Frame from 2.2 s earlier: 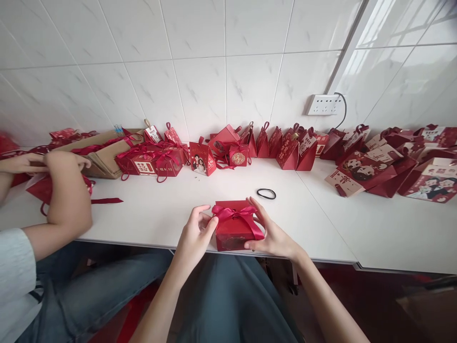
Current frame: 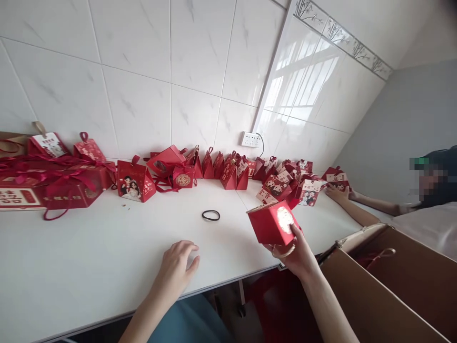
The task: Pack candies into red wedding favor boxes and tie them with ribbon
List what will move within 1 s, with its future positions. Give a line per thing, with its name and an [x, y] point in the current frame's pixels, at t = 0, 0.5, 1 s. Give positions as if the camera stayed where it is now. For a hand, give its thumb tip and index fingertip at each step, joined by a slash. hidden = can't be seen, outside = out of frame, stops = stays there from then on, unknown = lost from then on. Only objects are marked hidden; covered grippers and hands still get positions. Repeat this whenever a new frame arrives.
right hand: [286, 223]/[278, 222] [292, 228]/[280, 226] [263, 233]/[276, 216]

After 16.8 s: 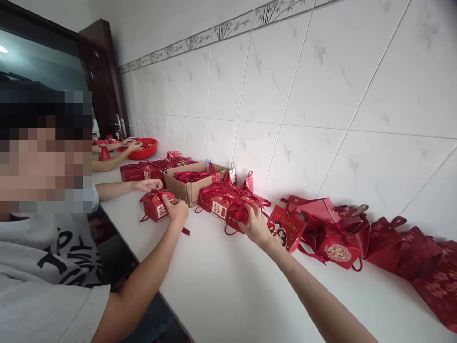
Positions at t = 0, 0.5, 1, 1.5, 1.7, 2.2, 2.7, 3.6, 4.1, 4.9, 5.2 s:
red favor box with ribbon bow and red cord handles: [243, 213] [242, 225] [246, 220] stops
red favor box with ribbon bow and gold emblem: [207, 197] [207, 197] [207, 197] [205, 199] [206, 200] [197, 214] [196, 250] [365, 299] [372, 299] [385, 306] [384, 306]
right hand: [243, 222]/[247, 206] [252, 233]/[250, 214] [225, 218]/[225, 209] [211, 209]/[210, 200] [209, 204]/[209, 198] [198, 216]/[202, 213] [195, 256]/[194, 236] [380, 336]/[386, 290] [393, 341]/[399, 306] [388, 325]/[405, 306] [385, 325]/[408, 308]

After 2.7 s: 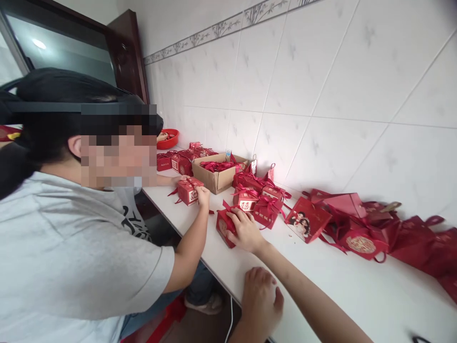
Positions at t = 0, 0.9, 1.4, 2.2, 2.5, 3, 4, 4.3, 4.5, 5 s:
red favor box with ribbon bow and gold emblem: [228, 227] [393, 281] [400, 281] [412, 288] [411, 288] [402, 290] [411, 297] [411, 297] stops
left hand: [273, 295]/[278, 290] [380, 271]/[360, 249] [378, 274]/[360, 267] [394, 301]/[386, 307] [385, 282]/[372, 277] [391, 291]/[370, 249] [379, 274]/[366, 273] stops
right hand: [229, 231]/[226, 215] [396, 306]/[407, 273] [408, 311]/[419, 287] [405, 299]/[425, 288] [401, 299]/[427, 290] [425, 310]/[425, 308] [448, 310]/[433, 323] [453, 310]/[428, 317] [455, 309]/[431, 316] outside/[437, 319]

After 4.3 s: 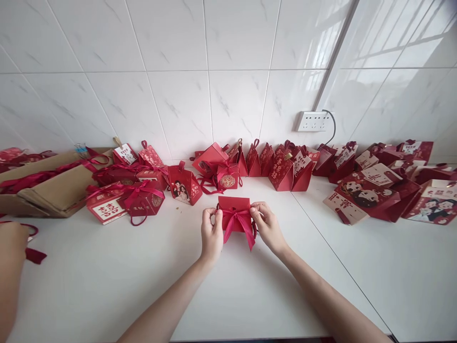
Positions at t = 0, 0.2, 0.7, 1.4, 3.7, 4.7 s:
red favor box with ribbon bow and gold emblem: [235, 214] [236, 215] [236, 212] [239, 214] [233, 218] outside
left hand: [220, 209]/[219, 215] [220, 209]/[219, 215] [221, 209]/[221, 215] [222, 211]/[221, 217] [220, 204]/[219, 210] outside
right hand: [252, 207]/[250, 218] [253, 205]/[251, 216] [254, 206]/[253, 215] [238, 232]/[252, 196] [239, 326]/outside outside/[304, 340]

